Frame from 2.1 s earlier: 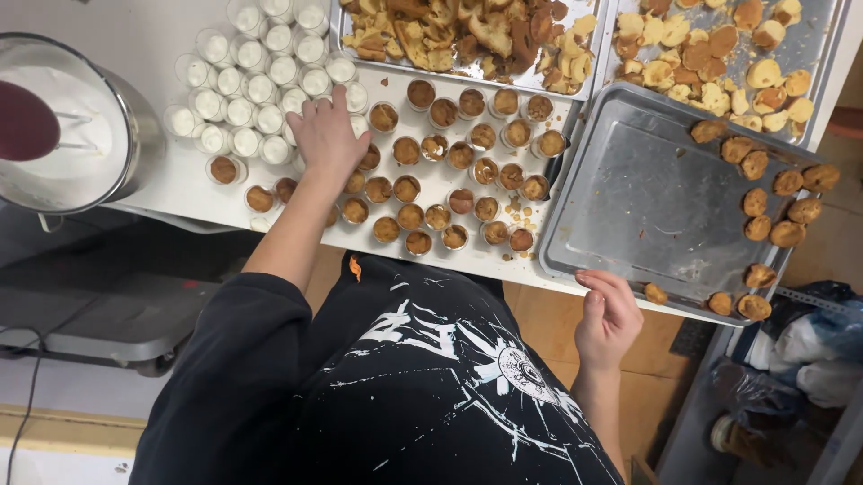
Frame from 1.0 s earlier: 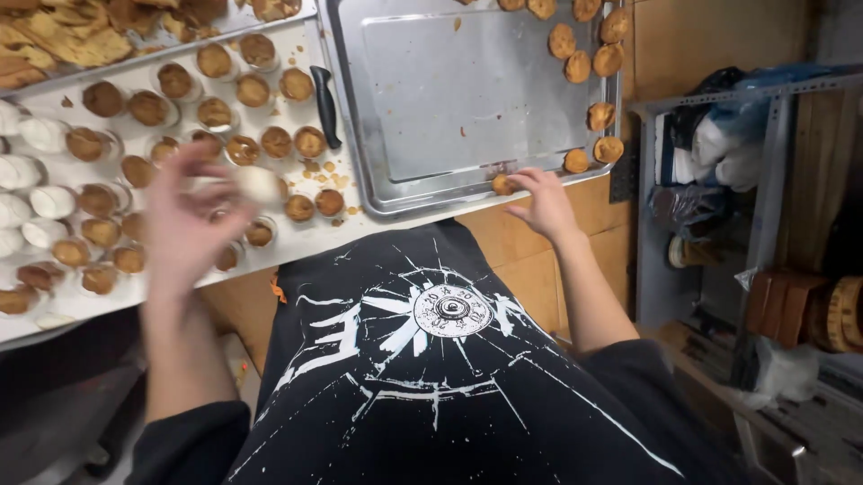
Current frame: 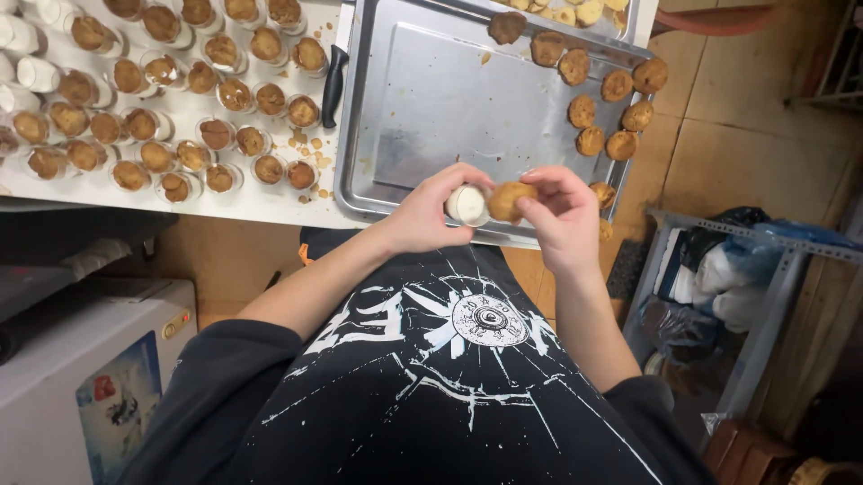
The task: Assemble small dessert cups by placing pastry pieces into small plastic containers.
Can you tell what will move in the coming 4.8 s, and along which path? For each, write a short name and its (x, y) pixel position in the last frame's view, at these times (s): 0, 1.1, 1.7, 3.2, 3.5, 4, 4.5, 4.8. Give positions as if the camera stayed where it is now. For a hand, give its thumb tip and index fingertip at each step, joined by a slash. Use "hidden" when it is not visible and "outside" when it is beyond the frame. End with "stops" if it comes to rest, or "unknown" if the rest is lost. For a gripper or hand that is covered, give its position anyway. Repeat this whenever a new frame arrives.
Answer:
round brown pastry piece: (511, 201) (482, 202) (483, 203) (481, 212) (484, 211) (486, 211) (485, 209) (483, 201)
left hand: (468, 229)/(489, 190) (475, 230)/(495, 186) (477, 230)/(500, 190) (483, 241)/(512, 190) (479, 239)/(512, 188) (483, 237)/(514, 187) (487, 235)/(516, 180) (485, 229)/(514, 172)
right hand: (525, 202)/(531, 176) (483, 202)/(499, 172) (482, 203)/(501, 157) (479, 248)/(485, 209) (491, 246)/(492, 212) (493, 247)/(496, 224) (490, 248)/(504, 210) (524, 240)/(530, 206)

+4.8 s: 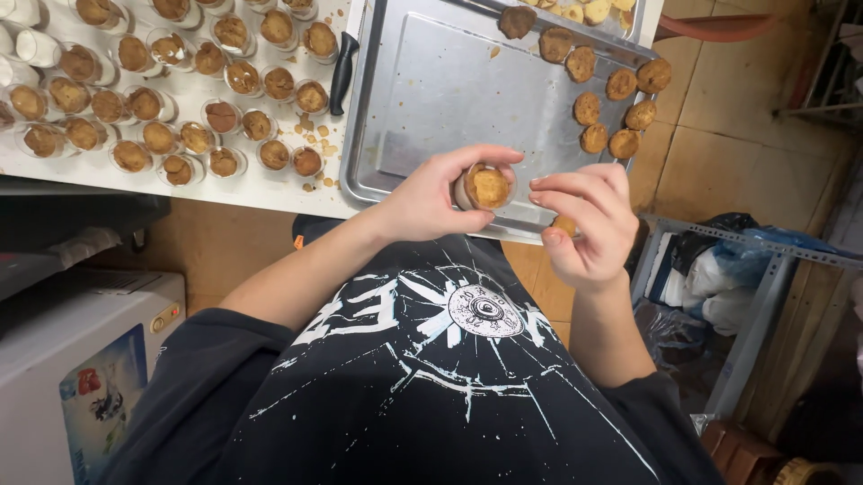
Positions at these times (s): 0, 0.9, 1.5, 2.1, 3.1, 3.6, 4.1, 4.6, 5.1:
small plastic cup of cream: (483, 189) (438, 176) (406, 155) outside (266, 83) stops
small plastic cup of cream: outside outside outside outside outside outside (525, 146) (496, 150) (471, 185)
round brown pastry piece: (488, 187) (441, 173) (412, 151) outside (266, 83) stops
round brown pastry piece: (516, 22) (516, 22) (516, 22) (516, 22) (516, 22) (516, 22) (625, 29) (513, 148) (481, 183)
left hand: (487, 218)/(518, 160) (464, 203)/(481, 141) (435, 184)/(444, 119) (229, 40)/outside (247, 21)/outside (389, 81)/(400, 48) (472, 205)/(467, 161) (481, 191)/(481, 137) (474, 203)/(471, 147)
right hand: (529, 228)/(535, 194) (455, 221)/(455, 177) (452, 183)/(452, 143) (509, 204)/(508, 190) (525, 199)/(525, 186) (610, 137)/(622, 129) (575, 62)/(586, 53) (498, 155)/(496, 136) (472, 174)/(480, 152)

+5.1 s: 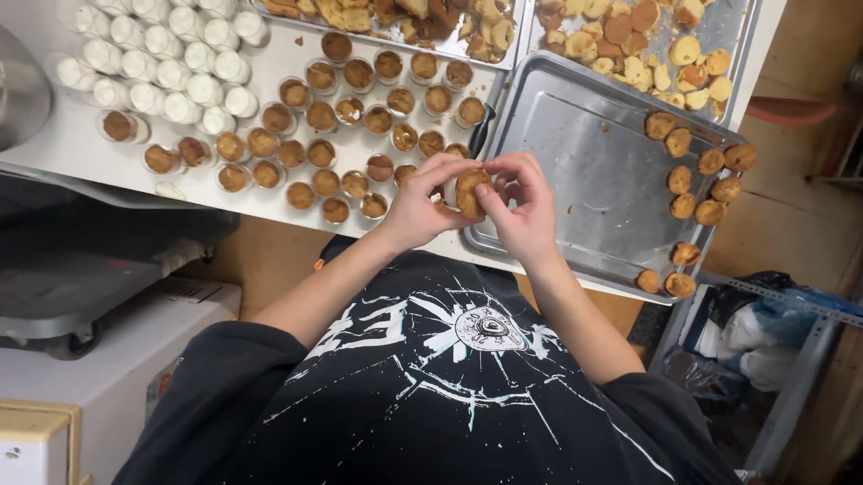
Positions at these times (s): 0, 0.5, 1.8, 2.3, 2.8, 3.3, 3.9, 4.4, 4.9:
small plastic cup of cream: (460, 193) (459, 200) (459, 201) (459, 201) (461, 205) (461, 208) (464, 204) (465, 197) (476, 203)
left hand: (479, 218)/(479, 165) (473, 226)/(476, 175) (466, 234)/(477, 178) (466, 232)/(478, 180) (469, 234)/(482, 180) (469, 237)/(484, 183) (473, 233)/(484, 181) (472, 228)/(486, 173) (486, 240)/(502, 179)
right hand: (479, 191)/(487, 170) (474, 209)/(480, 166) (452, 246)/(458, 213) (463, 246)/(468, 217) (462, 231)/(476, 192) (459, 236)/(472, 197) (472, 239)/(485, 207) (469, 249)/(478, 214) (497, 244)/(499, 211)

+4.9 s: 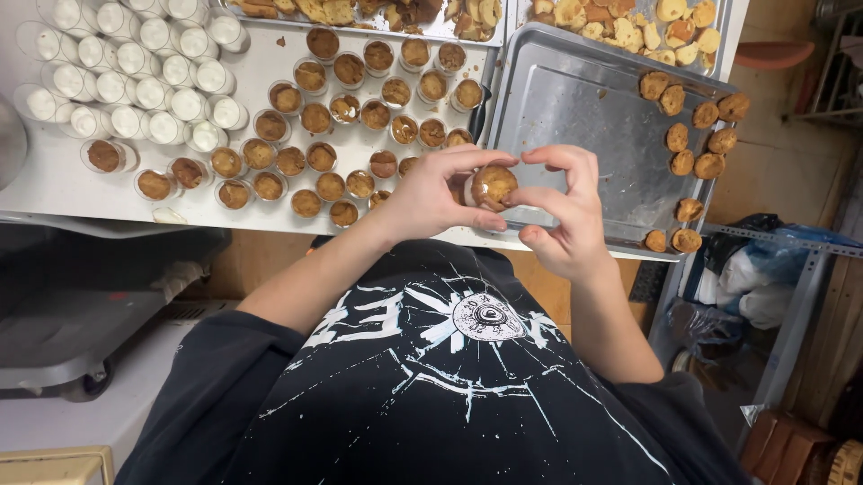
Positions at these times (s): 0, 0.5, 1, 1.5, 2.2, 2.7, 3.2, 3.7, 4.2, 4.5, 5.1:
small plastic cup of cream: (487, 189) (508, 196) (491, 207) (190, 116) (321, 90) stops
small plastic cup of cream: (227, 32) (227, 32) (227, 32) (227, 32) (244, 30) (256, 28) (489, 175) (534, 211) (526, 217) (520, 206) (518, 210)
round brown pastry piece: (492, 187) (512, 192) (496, 208) (197, 112) (321, 90) stops
round brown pastry piece: (681, 163) (681, 163) (681, 163) (681, 163) (681, 163) (681, 163) (681, 163) (681, 163) (681, 185) (665, 191) (588, 234)
left hand: (502, 225)/(512, 160) (496, 222)/(536, 164) (500, 245)/(525, 171) (303, 110)/(267, 73) (272, 67)/(267, 3) (274, 53)/(240, 2) (499, 196)/(505, 154) (544, 241)/(549, 194) (541, 245)/(541, 199) (538, 235)/(535, 186) (542, 235)/(542, 183)
right hand: (515, 230)/(512, 195) (550, 220)/(541, 181) (523, 235)/(523, 188) (527, 206)/(516, 185) (513, 196)/(506, 183) (526, 206)/(517, 197) (621, 228)/(627, 218) (686, 172)/(694, 169) (646, 177)/(661, 179) (629, 174)/(632, 168) (540, 208)/(547, 191)

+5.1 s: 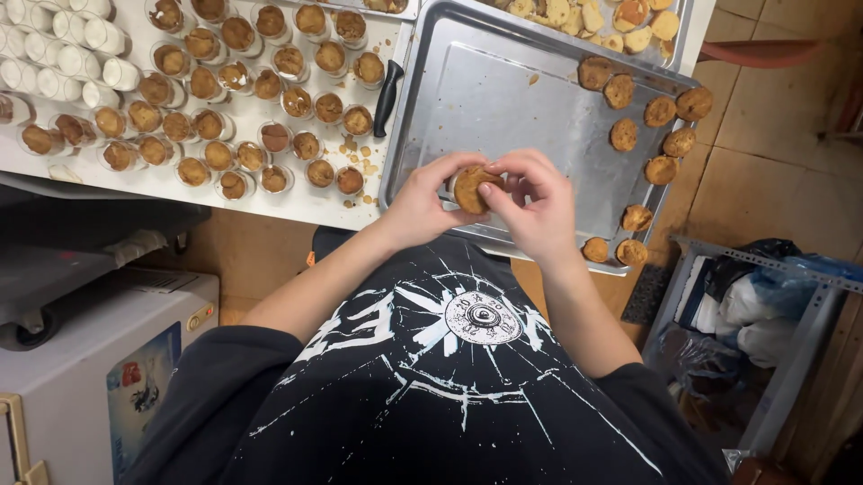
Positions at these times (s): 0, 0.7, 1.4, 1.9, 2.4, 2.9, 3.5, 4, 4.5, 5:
small plastic cup of cream: (460, 189) (466, 191) (468, 190) (471, 192) (472, 192) (474, 185) (474, 190) (469, 187) (450, 183) (298, 128)
round brown pastry piece: (476, 189) (474, 190) (475, 188) (476, 190) (476, 190) (476, 183) (477, 190) (472, 186) (451, 180) (296, 126)
left hand: (485, 217)/(485, 162) (484, 220)/(490, 169) (478, 218)/(488, 169) (480, 219)/(497, 166) (485, 219)/(498, 167) (487, 215)/(502, 156) (495, 220)/(508, 161) (490, 216)/(506, 157) (479, 215)/(489, 153) (373, 154)/(354, 105)
right hand: (484, 188)/(491, 169) (473, 193)/(489, 152) (467, 198)/(481, 172) (471, 195)/(479, 176) (481, 200)/(483, 181) (504, 214)/(490, 198) (503, 195)/(498, 176) (495, 208)/(489, 186) (485, 209)/(480, 195) (493, 161)/(480, 153)

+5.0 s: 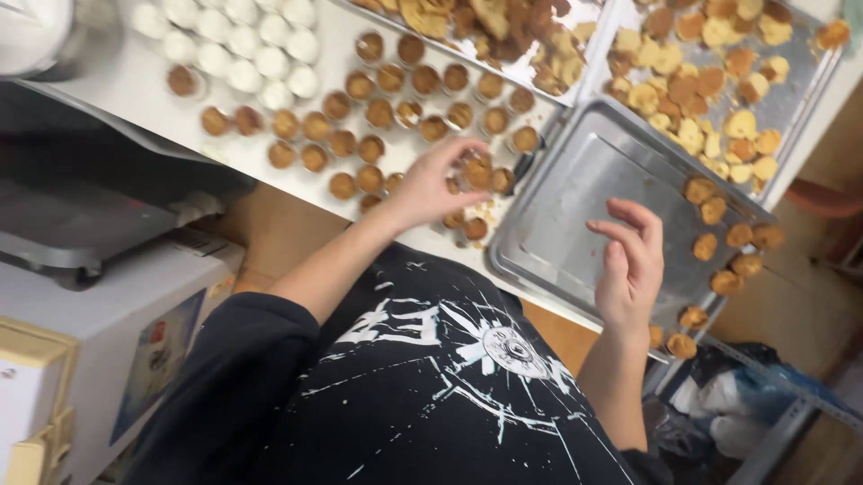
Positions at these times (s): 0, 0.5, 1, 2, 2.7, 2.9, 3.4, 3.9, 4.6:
small plastic cup of cream: (472, 171) (380, 6) (391, 41) stops
small plastic cup of cream: (299, 11) (299, 11) (299, 11) (726, 289) (704, 318) (704, 327) (714, 338) (724, 345) (735, 349)
round brown pastry piece: (476, 171) (383, 6) (391, 41) stops
round brown pastry piece: (654, 335) (654, 335) (654, 335) (649, 328) (651, 315) (658, 309) (632, 304) (617, 298) (624, 299)
left hand: (483, 195)/(482, 149) (391, 47)/(392, 3) (374, 49)/outside (588, 256)/(601, 233) (592, 300)/(612, 259) (597, 308)/(618, 266) (599, 322)/(621, 276) (603, 326)/(625, 279) (608, 328)/(633, 281)
right hand: (610, 240)/(591, 227) (583, 241)/(571, 228) (584, 243)/(576, 228) (658, 329)/(670, 329) (652, 316)/(662, 315) (665, 310)/(673, 299) (639, 314)/(644, 305) (616, 301)/(639, 281) (625, 319)/(639, 299)

